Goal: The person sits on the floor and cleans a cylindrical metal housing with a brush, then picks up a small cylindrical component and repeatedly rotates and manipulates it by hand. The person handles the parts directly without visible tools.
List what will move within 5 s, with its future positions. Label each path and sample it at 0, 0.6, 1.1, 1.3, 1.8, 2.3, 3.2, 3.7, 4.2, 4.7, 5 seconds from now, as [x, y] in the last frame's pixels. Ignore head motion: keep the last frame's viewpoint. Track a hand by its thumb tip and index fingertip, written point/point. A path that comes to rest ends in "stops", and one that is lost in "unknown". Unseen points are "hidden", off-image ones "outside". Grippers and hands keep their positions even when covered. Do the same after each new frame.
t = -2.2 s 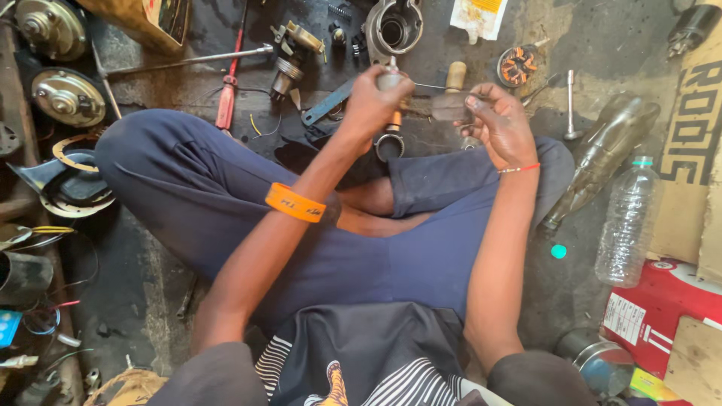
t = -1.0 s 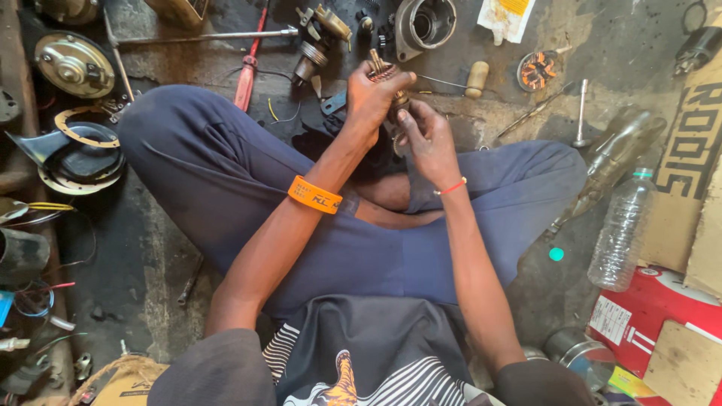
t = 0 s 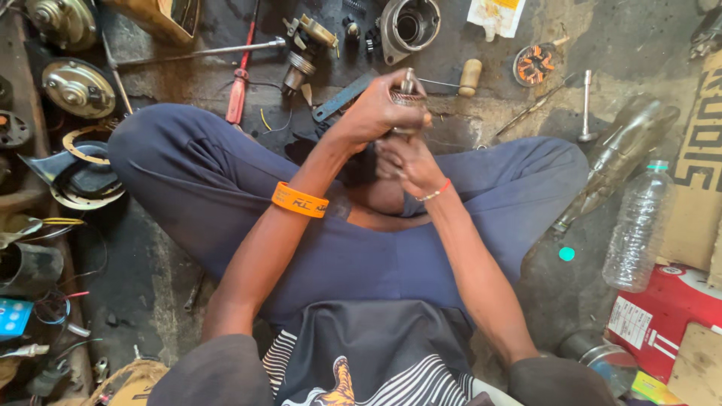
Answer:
metal motor armature with copper end: [407, 111] [415, 129] [412, 116] [404, 108] [386, 94] [381, 93] [382, 94] [397, 94] [402, 100] [406, 103] [411, 124]
small dark piece of sandpaper: hidden hidden hidden hidden [415, 113] [433, 106] [395, 130] hidden hidden hidden hidden
left hand: [427, 118]/[421, 100] [424, 140]/[430, 120] [429, 124]/[430, 108] [428, 106]/[425, 93] [409, 77]/[401, 67] [402, 74]/[394, 69] [402, 68]/[394, 67] [419, 86]/[416, 80] [428, 97]/[424, 91] [436, 104]/[432, 95] [421, 120]/[433, 113]
right hand: [384, 140]/[391, 150] [393, 164]/[394, 163] [388, 152]/[393, 157] [398, 131]/[392, 149] [409, 108]/[409, 106] [413, 106]/[425, 97] [406, 108]/[382, 115] [400, 124]/[390, 138] [390, 135]/[387, 147] [393, 138]/[394, 151] [411, 150]/[398, 168]

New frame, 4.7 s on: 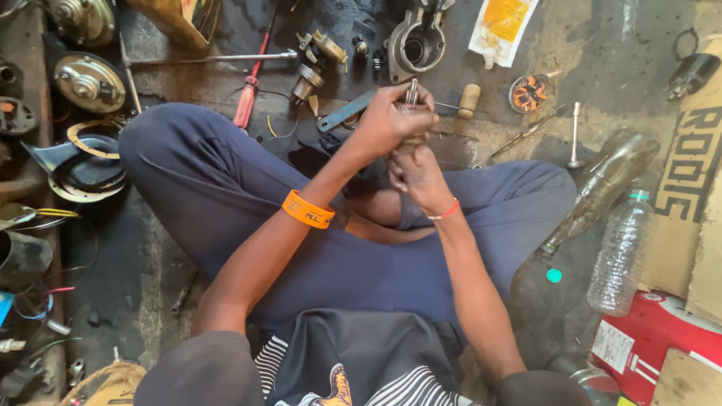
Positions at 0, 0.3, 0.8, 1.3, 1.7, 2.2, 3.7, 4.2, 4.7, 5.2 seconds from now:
metal motor armature with copper end: [410, 121] [415, 140] [406, 124] [407, 124] [388, 109] [379, 108] [407, 127] [418, 132] [423, 137] [433, 148]
left hand: [439, 123]/[435, 114] [426, 135]/[437, 130] [434, 125]/[423, 120] [432, 122]/[426, 118] [407, 88]/[399, 86] [400, 80]/[392, 80] [434, 128]/[428, 127] [439, 137]/[439, 131] [441, 144]/[442, 137] [452, 159]/[453, 148]
right hand: [396, 153]/[395, 166] [413, 164]/[399, 181] [393, 161]/[388, 158] [408, 146]/[397, 158] [420, 128]/[400, 127] [423, 133]/[433, 127] [392, 155]/[396, 165] [397, 161]/[400, 168] [397, 168]/[397, 172] [403, 181]/[401, 180]

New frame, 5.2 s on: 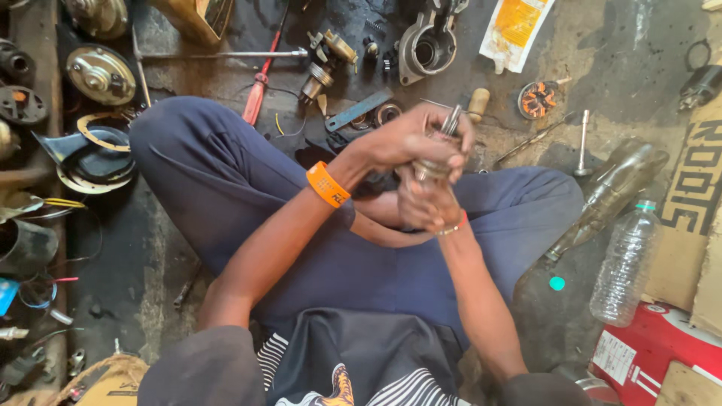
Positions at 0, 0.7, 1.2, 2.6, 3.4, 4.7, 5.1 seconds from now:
metal motor armature with copper end: [439, 151] [432, 133] [416, 124] [409, 116] [436, 132] [420, 117] [432, 131]
small dark piece of sandpaper: hidden hidden hidden [406, 157] hidden [413, 162] [424, 173]
left hand: [459, 162]/[460, 151] [450, 154]/[448, 145] [440, 122]/[435, 115] [432, 100]/[426, 100] [457, 135]/[455, 130] [443, 109]/[444, 107] [452, 125]/[453, 127]
right hand: [407, 183]/[406, 182] [394, 173]/[395, 164] [403, 156]/[400, 156] [422, 138]/[402, 148] [415, 161]/[421, 177] [427, 145]/[402, 154] [425, 153]/[413, 168]

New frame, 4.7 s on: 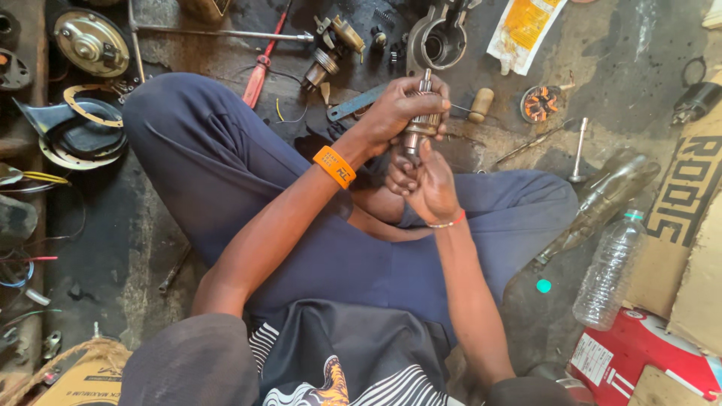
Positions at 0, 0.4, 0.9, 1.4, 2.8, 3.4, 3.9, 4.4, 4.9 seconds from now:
metal motor armature with copper end: [422, 112] [433, 126] [436, 132] [422, 122] [427, 121] [441, 134] [446, 148] [437, 167] [430, 133]
small dark piece of sandpaper: [412, 157] [422, 169] [420, 167] [417, 166] hidden hidden hidden hidden hidden
left hand: [446, 105]/[447, 103] [454, 122]/[454, 124] [455, 122]/[458, 123] [449, 121]/[443, 120] [450, 110]/[447, 114] [462, 141]/[461, 140] [463, 158]/[467, 155] [446, 173]/[455, 166] [444, 147]/[450, 135]
right hand: [427, 141]/[401, 148] [424, 148]/[411, 163] [432, 153]/[418, 171] [429, 149]/[403, 154] [443, 139]/[414, 158] [431, 156]/[417, 176] [423, 169]/[415, 181] [436, 178]/[423, 203] [402, 157]/[410, 155]

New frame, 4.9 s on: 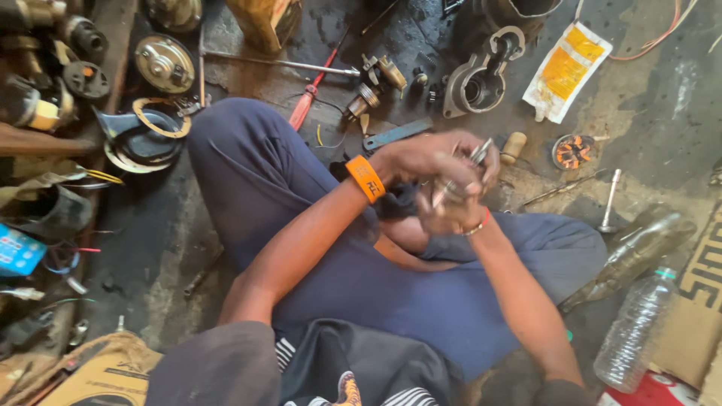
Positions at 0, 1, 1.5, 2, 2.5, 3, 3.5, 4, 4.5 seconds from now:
metal motor armature with copper end: [460, 175] [467, 147] [471, 146] [472, 141] [437, 115] [448, 123] [434, 118] [445, 123] [461, 147]
small dark piece of sandpaper: hidden hidden hidden hidden [467, 140] [479, 148] [467, 148] [451, 155] hidden
left hand: [473, 190]/[480, 179] [485, 167]/[480, 156] [490, 170]/[488, 157] [494, 160]/[491, 142] [459, 97]/[455, 95] [464, 102]/[465, 103] [453, 95]/[450, 95] [470, 106]/[464, 103] [485, 134]/[494, 129]
right hand: [430, 194]/[438, 193] [427, 172]/[430, 183] [428, 173]/[426, 174] [431, 166]/[432, 159] [467, 142]/[461, 140] [479, 143]/[488, 135] [479, 145]/[488, 141] [454, 152]/[441, 148] [473, 166]/[461, 186]

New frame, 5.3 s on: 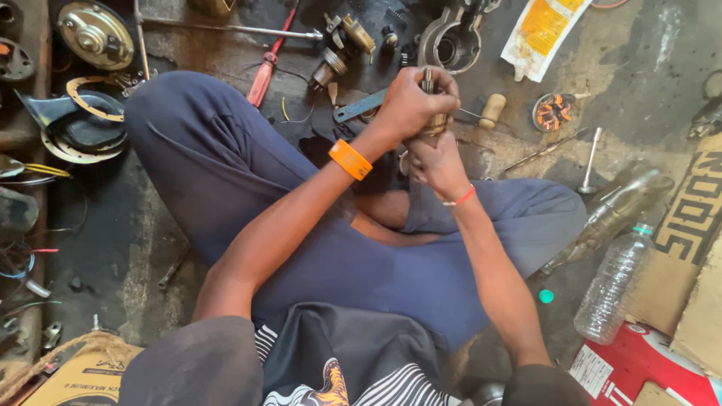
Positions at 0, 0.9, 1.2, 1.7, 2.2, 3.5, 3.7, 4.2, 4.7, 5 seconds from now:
metal motor armature with copper end: [431, 107] [435, 151] [441, 135] [438, 121] [435, 122] [439, 123] [434, 126] [432, 124] [432, 143] [435, 110]
left hand: [457, 110]/[457, 105] [454, 160]/[456, 153] [465, 149]/[466, 142] [464, 132]/[464, 128] [460, 132]/[459, 127] [458, 139]/[459, 135] [468, 137]/[467, 133] [470, 137]/[467, 130] [463, 151]/[461, 142] [466, 123]/[457, 113]
right hand: [407, 145]/[416, 154] [424, 182]/[419, 184] [413, 168]/[412, 171] [404, 161]/[403, 166] [401, 158]/[401, 160] [400, 149]/[400, 133] [406, 171]/[400, 160] [407, 164]/[396, 150] [406, 176]/[400, 171] [398, 152]/[398, 150]

